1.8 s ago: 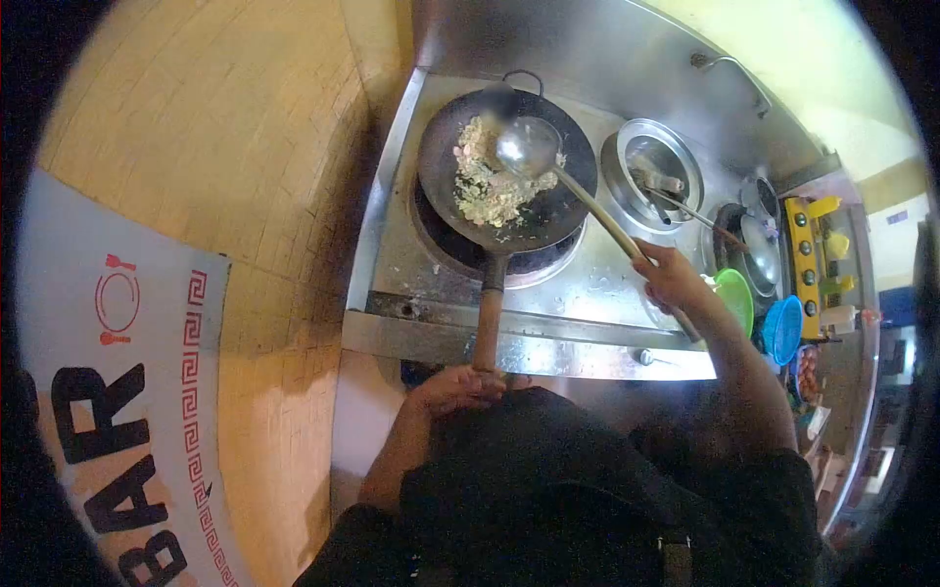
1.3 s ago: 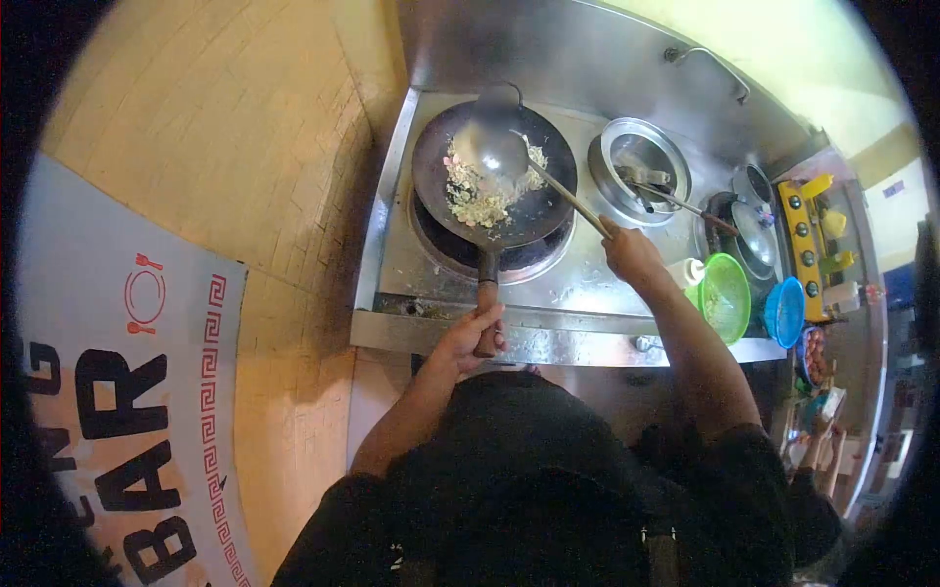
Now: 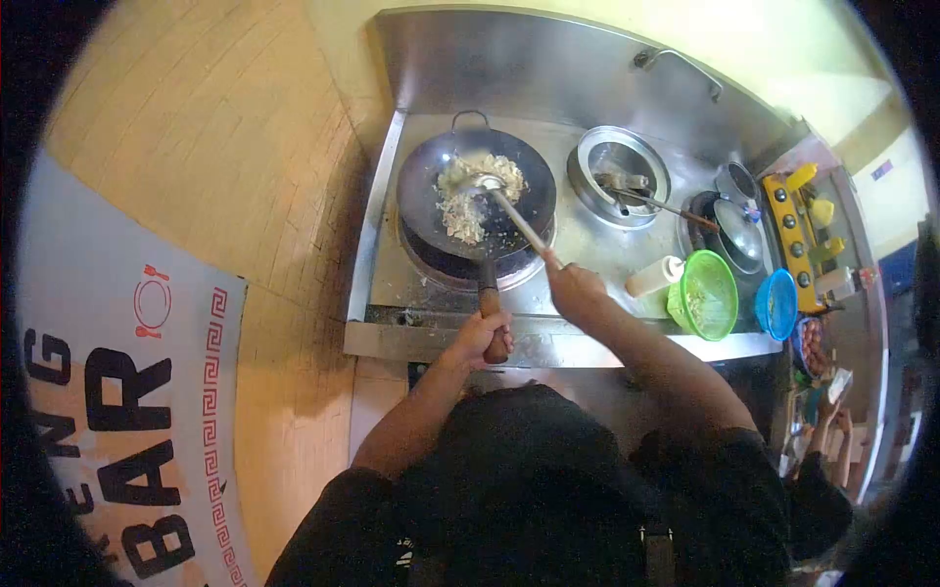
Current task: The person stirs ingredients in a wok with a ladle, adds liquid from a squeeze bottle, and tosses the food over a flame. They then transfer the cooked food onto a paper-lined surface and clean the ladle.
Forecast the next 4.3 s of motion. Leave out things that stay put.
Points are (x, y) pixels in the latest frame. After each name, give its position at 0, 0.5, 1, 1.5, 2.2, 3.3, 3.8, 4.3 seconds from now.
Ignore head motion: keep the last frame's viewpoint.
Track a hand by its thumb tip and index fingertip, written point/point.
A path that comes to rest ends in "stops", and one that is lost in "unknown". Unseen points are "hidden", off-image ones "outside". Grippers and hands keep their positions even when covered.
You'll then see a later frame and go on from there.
long-handled metal ladle: (524, 227) (518, 248) (518, 257) stops
large translucent squeeze bottle: (834, 282) (834, 282) (834, 282) (843, 281) (614, 187) (501, 123) (474, 149) (480, 122)
left hand: (509, 315)/(505, 320) (504, 310)/(507, 320) (611, 366)/(604, 370) (575, 441)/(567, 440) (474, 466)/(477, 459) (380, 469)/(385, 467) (414, 483)/(417, 483) (391, 468)/(395, 472)
right hand: (561, 281)/(556, 252) (545, 319)/(544, 283) (774, 337)/(785, 338) (823, 271)/(833, 274) (635, 198)/(626, 171) (535, 120)/(514, 98) (508, 149)/(492, 128) (504, 111)/(491, 97)

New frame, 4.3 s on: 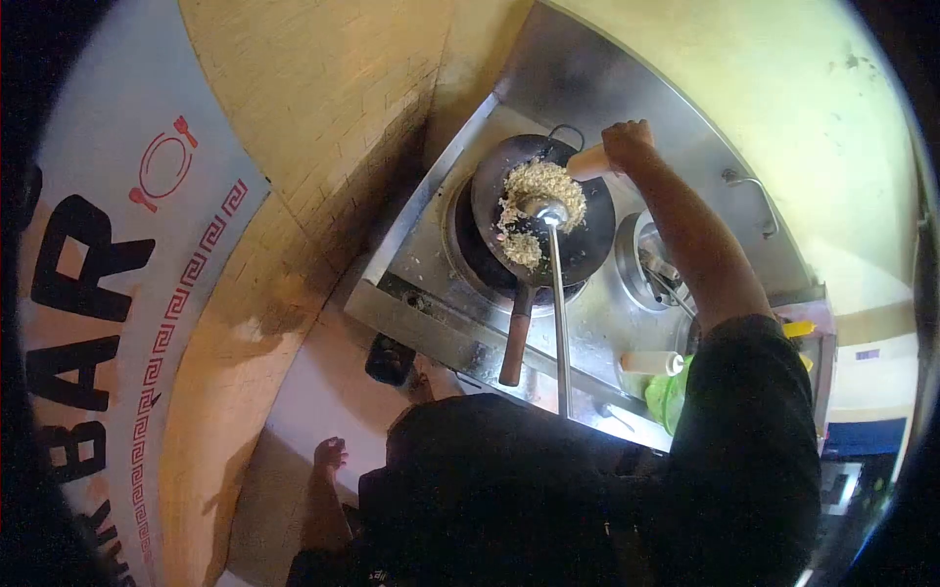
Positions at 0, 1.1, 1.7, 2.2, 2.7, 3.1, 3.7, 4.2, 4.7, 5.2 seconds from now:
large translucent squeeze bottle: (595, 161) (591, 163) (608, 178) (612, 174) (613, 182) (611, 179) (617, 195) (757, 393) (794, 435) (781, 430)
white squeeze bottle: (651, 362) (651, 362) (651, 362) (651, 362) (651, 362) (651, 362) (651, 362) (653, 361) (655, 359) (624, 272)
left hand: (333, 436)/(335, 443) (328, 436)/(334, 440) (326, 436)/(333, 440) (323, 435)/(327, 441) (322, 436)/(327, 440) (321, 443)/(323, 446) (338, 454)/(343, 457) (597, 399)/(593, 379) (649, 369)/(647, 355) (625, 288)/(605, 261)
right hand: (620, 165)/(615, 145) (611, 167)/(608, 152) (620, 175)/(621, 166) (624, 176)/(624, 166) (624, 179)/(625, 172) (622, 179)/(623, 171) (627, 202)/(633, 193) (730, 417)/(708, 380) (781, 427)/(785, 430) (766, 428)/(771, 433)

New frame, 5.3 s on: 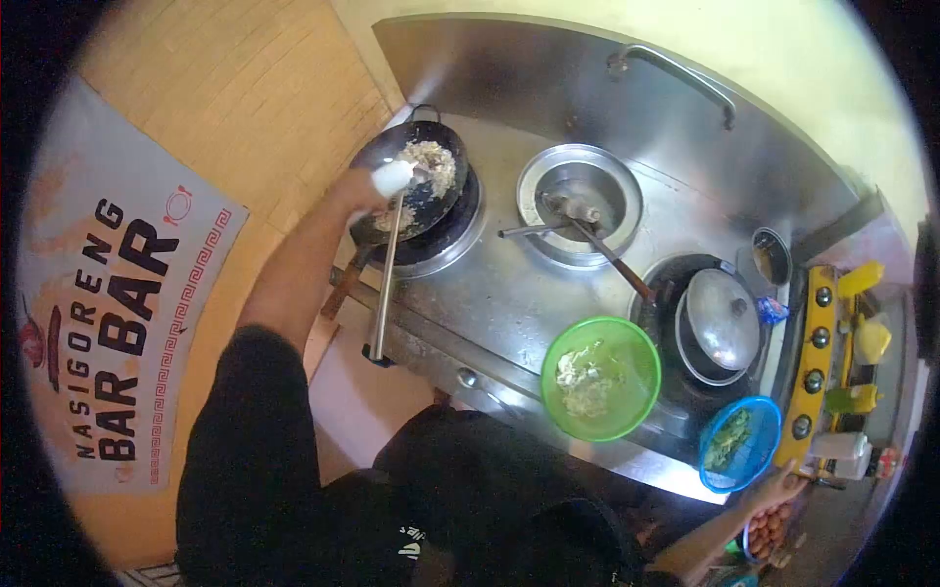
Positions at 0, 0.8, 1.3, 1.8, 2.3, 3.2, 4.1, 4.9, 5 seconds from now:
black wok with wooden handle: (408, 182) (408, 182) (408, 182) (408, 182) (408, 182) (387, 189) (376, 195) (392, 184) (391, 184)
long-handled metal ladle: (391, 251) (391, 251) (391, 251) (391, 251) (398, 247) (336, 265) (356, 239) (368, 225) (353, 245)
white squeeze bottle: (385, 182) (356, 161) (370, 221) (451, 328) (397, 308) stops
left hand: (381, 209)/(374, 190) (360, 175)/(358, 161) (405, 236)/(395, 214) (506, 351)/(492, 305) (311, 336)/(325, 348) (329, 290)/(327, 295) (318, 279)/(315, 287) (338, 283)/(340, 285) (339, 285)/(339, 289)
right hand: (792, 460)/(801, 474) (545, 533)/(608, 555) (504, 501)/(576, 512) (401, 440)/(454, 412) (385, 331)/(396, 293) (330, 340)/(343, 305) (360, 308)/(357, 263) (352, 266)/(369, 241) (351, 302)/(358, 266)

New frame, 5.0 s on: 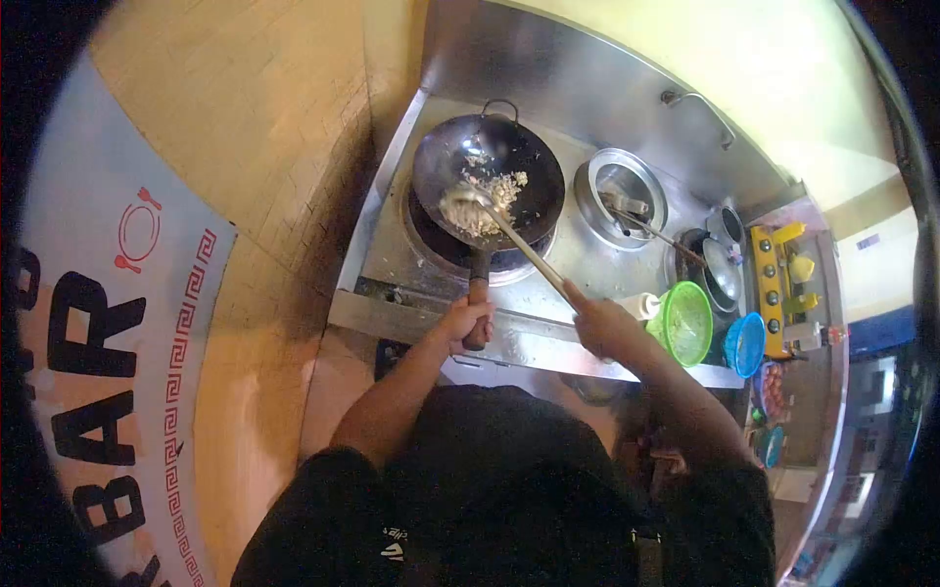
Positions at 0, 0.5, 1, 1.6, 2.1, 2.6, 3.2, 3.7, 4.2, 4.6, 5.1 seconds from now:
black wok with wooden handle: (489, 182) (491, 190) (490, 183) (493, 188) (489, 179) (489, 179) (503, 203) (494, 191) (491, 196) (492, 189) (492, 186)
long-handled metal ladle: (532, 255) (577, 269) (529, 220) (603, 253) (537, 222) (559, 211) (561, 263) (580, 274) (559, 251) (544, 284) (567, 247)
left hand: (495, 306)/(491, 311) (514, 308)/(509, 313) (492, 309)/(490, 312) (514, 309)/(510, 311) (449, 371)/(451, 375) (439, 349)/(446, 353) (532, 321)/(528, 330) (510, 305)/(508, 311) (524, 315)/(522, 323) (500, 312)/(498, 322) (502, 311)/(499, 315)
right hand: (581, 317)/(573, 278) (648, 347)/(638, 311) (538, 269)/(545, 235) (661, 311)/(642, 275) (574, 276)/(571, 253) (591, 268)/(582, 233) (602, 323)/(585, 280) (631, 343)/(617, 303) (600, 318)/(592, 281) (584, 356)/(572, 313) (604, 308)/(595, 272)

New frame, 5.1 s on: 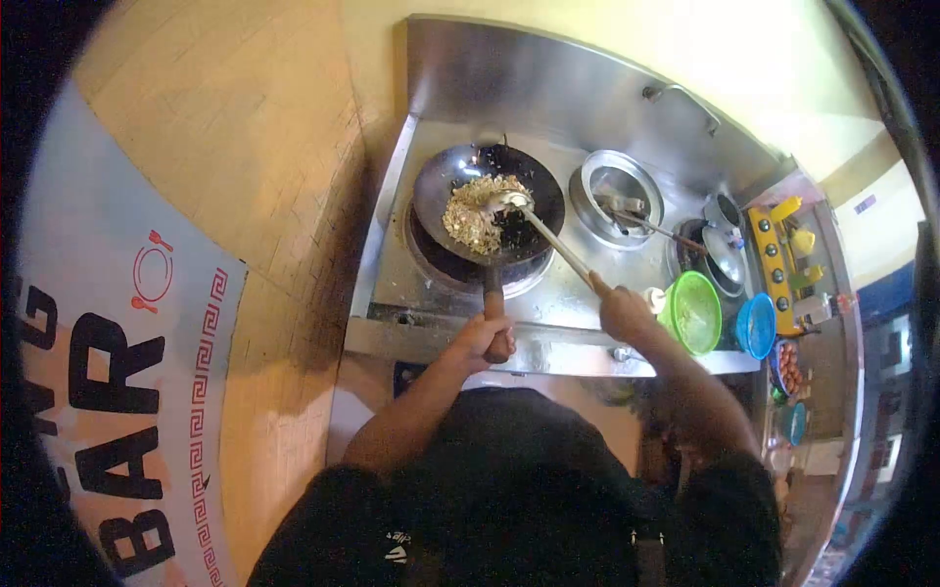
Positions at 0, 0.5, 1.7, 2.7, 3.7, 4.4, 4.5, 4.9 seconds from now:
black wok with wooden handle: (489, 203) (487, 198) (488, 201) (501, 225) (486, 196) (488, 200) stops
long-handled metal ladle: (566, 252) (535, 220) (556, 245) (581, 257) (538, 268) (523, 246) (540, 274) (611, 252)
left hand: (511, 321)/(509, 326) (494, 325)/(492, 321) (513, 325)/(510, 330) (547, 345)/(545, 360) (497, 322)/(497, 325) (512, 319)/(508, 324) (502, 322)/(498, 328) (520, 320)/(516, 326)
right hand: (610, 307)/(597, 274) (571, 277)/(562, 240) (598, 293)/(589, 264) (639, 321)/(624, 280) (588, 330)/(572, 290) (569, 302)/(557, 264) (595, 341)/(580, 301) (701, 304)/(670, 263)

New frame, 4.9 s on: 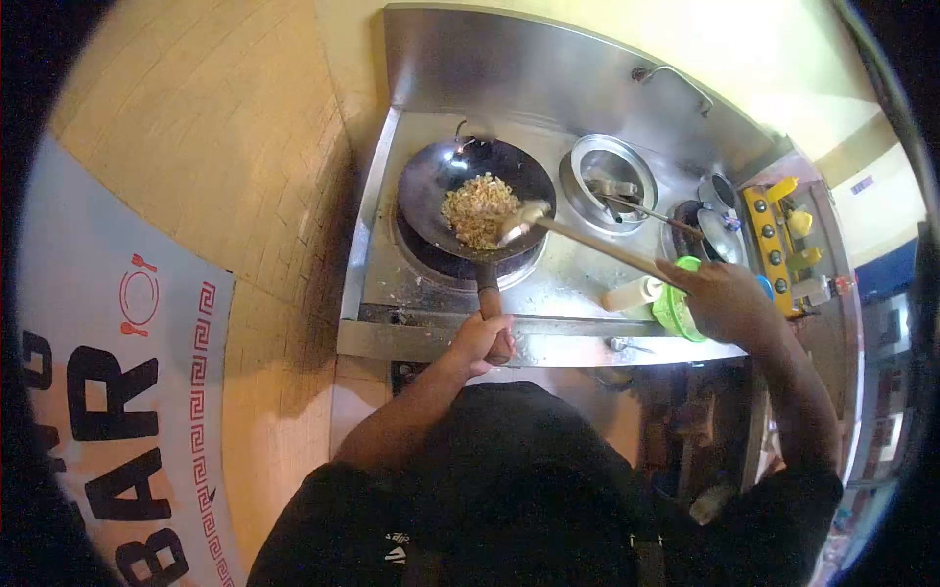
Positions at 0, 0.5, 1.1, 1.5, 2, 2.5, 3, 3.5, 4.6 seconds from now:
black wok with wooden handle: (476, 198) (472, 192) (474, 191) (474, 191) (490, 229) (474, 236) (469, 207) (472, 192) (477, 198)
long-handled metal ladle: (604, 247) (538, 278) (543, 242) (517, 200) (576, 273) (565, 304) (589, 239) (541, 203) (608, 243)
left hand: (511, 318)/(507, 324) (495, 316)/(483, 307) (505, 216)/(555, 231) (479, 314)/(472, 313) (519, 343)/(515, 352) (498, 404)/(495, 419) (479, 311)/(478, 321) (472, 324)/(477, 317) (502, 322)/(499, 327)
right hand: (699, 300)/(666, 258) (586, 338)/(576, 302) (601, 341)/(588, 297) (549, 255)/(542, 218) (649, 331)/(620, 286) (639, 374)/(611, 315) (666, 288)/(638, 254) (580, 276)/(575, 239) (683, 282)/(647, 249)

